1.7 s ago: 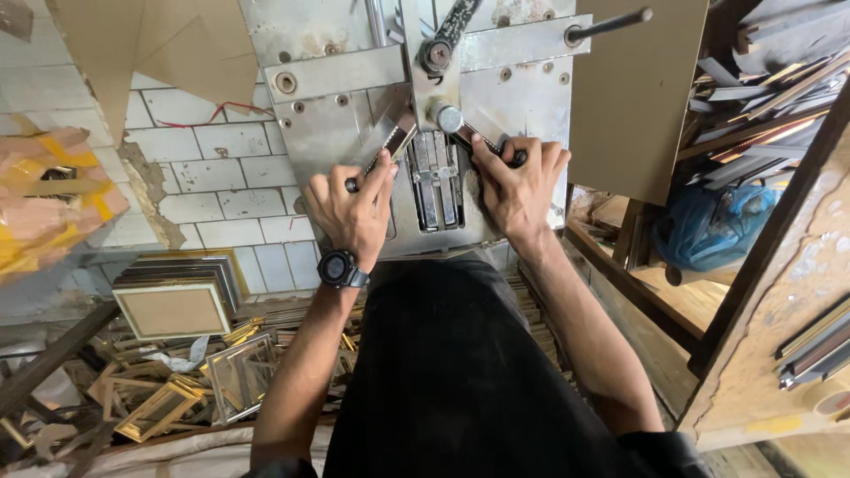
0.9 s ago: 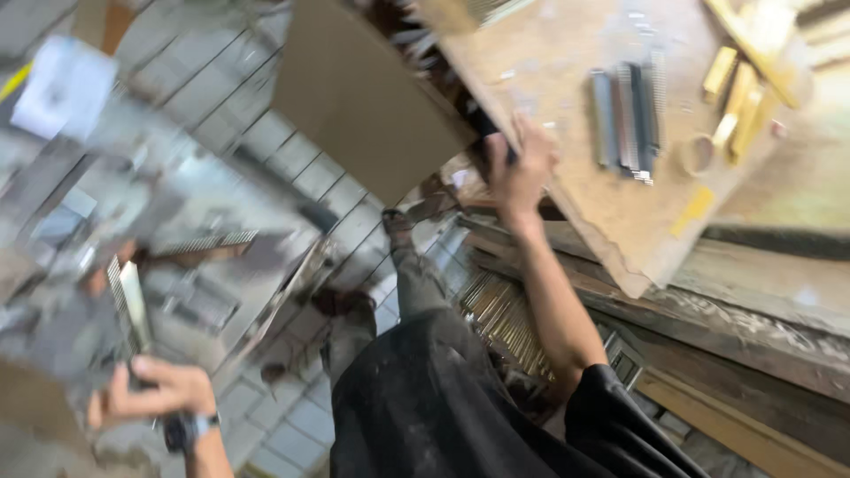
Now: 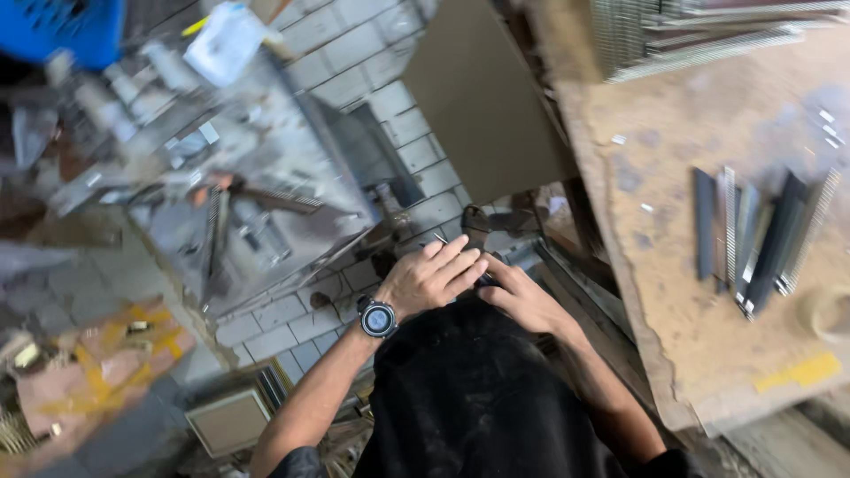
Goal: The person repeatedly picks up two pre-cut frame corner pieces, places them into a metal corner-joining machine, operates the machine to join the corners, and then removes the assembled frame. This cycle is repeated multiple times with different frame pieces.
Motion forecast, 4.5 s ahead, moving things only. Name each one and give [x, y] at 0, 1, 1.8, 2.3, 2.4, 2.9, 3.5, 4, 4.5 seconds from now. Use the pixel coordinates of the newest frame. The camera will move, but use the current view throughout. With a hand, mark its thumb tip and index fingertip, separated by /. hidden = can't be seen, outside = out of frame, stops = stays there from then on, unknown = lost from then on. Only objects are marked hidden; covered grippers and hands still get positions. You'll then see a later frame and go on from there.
brown frame moulding strip: [216, 232] [277, 273] [299, 280] [299, 280] [299, 280] [303, 277] [307, 273] [308, 287] [288, 285]
brown frame moulding strip: [279, 202] [318, 232] [352, 247] [352, 247] [352, 247] [366, 265] [274, 189] [274, 215] [327, 208]
brown frame moulding strip: [442, 242] [233, 222] [235, 195] [227, 206] [227, 205] [269, 217] [284, 165] [297, 186] [329, 225]
brown frame moulding strip: [483, 280] hidden [334, 186] [320, 185] [322, 187] [339, 215] [361, 249] [359, 266] [346, 310]
left hand: [466, 272]/[482, 258] [230, 257]/[217, 243] [241, 221]/[224, 205] [235, 231]/[219, 217] [237, 233]/[222, 221] [298, 262]/[300, 247] [240, 206]/[224, 194] [250, 226]/[237, 219] [241, 224]/[207, 212]
right hand: [482, 286]/[477, 261] [312, 244]/[299, 231] [311, 188]/[292, 175] [304, 198]/[285, 185] [306, 201]/[286, 188] [309, 212]/[290, 203] [303, 175]/[297, 163] [305, 195]/[295, 183] [281, 247]/[257, 230]

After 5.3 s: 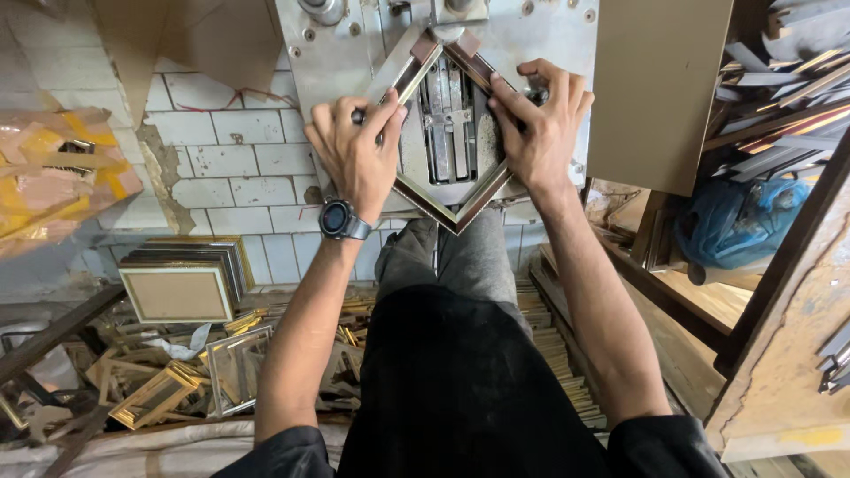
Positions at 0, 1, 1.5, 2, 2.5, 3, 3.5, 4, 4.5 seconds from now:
brown frame moulding strip: [410, 77] [394, 186] outside outside outside hidden hidden hidden hidden
brown frame moulding strip: [483, 74] [453, 139] hidden hidden hidden hidden hidden hidden hidden
brown frame moulding strip: [483, 197] [531, 212] outside hidden hidden hidden hidden hidden hidden
brown frame moulding strip: [425, 203] [448, 251] outside outside outside hidden hidden hidden hidden
dark frame moulding strip: hidden hidden hidden outside outside outside [432, 70] [435, 13] [430, 12]
dark frame moulding strip: hidden hidden hidden outside outside outside [561, 109] [500, 33] [508, 49]
left hand: [403, 112]/[396, 101] [416, 217]/[390, 203] outside outside outside outside [402, 115]/[405, 90] [421, 63]/[416, 34] [416, 65]/[415, 34]
right hand: [491, 103]/[495, 85] [509, 256]/[541, 224] outside outside outside outside [591, 164]/[599, 130] [517, 69]/[515, 37] [510, 60]/[507, 34]

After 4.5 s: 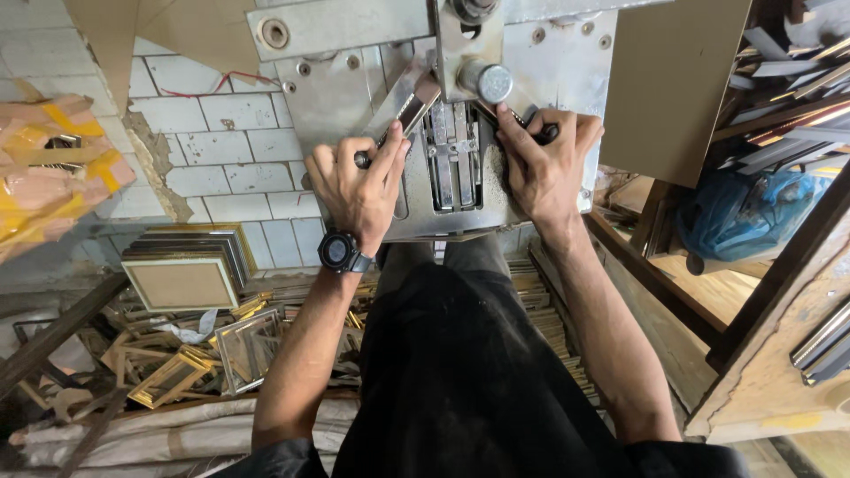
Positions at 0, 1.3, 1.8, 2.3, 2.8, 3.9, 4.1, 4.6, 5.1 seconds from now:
dark frame moulding strip: [414, 110] [460, 205] [460, 205] [460, 205] [460, 205] [460, 205] [460, 205] [460, 205] hidden
dark frame moulding strip: [502, 119] [489, 147] [489, 147] [489, 147] [569, 138] [548, 241] [548, 241] [548, 241] [572, 256]
beaded frame moulding strip: hidden outside outside outside [443, 362] [515, 199] [516, 185] [514, 220] [518, 217]
beaded frame moulding strip: hidden hidden outside [792, 328] [579, 227] [565, 167] [571, 173] [564, 178] [588, 167]
left hand: [404, 145]/[400, 123] [378, 198]/[351, 172] [732, 323]/[749, 338] [789, 390]/outside [415, 326]/[410, 321] [480, 208]/[477, 189] [479, 201]/[479, 181] [477, 216]/[477, 200] [538, 263]/[556, 247]
right hand: [504, 135]/[500, 111] [724, 299]/[771, 301] outside [803, 401]/[803, 376] [615, 265]/[616, 242] [579, 195]/[576, 176] [582, 191]/[577, 172] [582, 204]/[578, 184] [575, 209]/[587, 190]

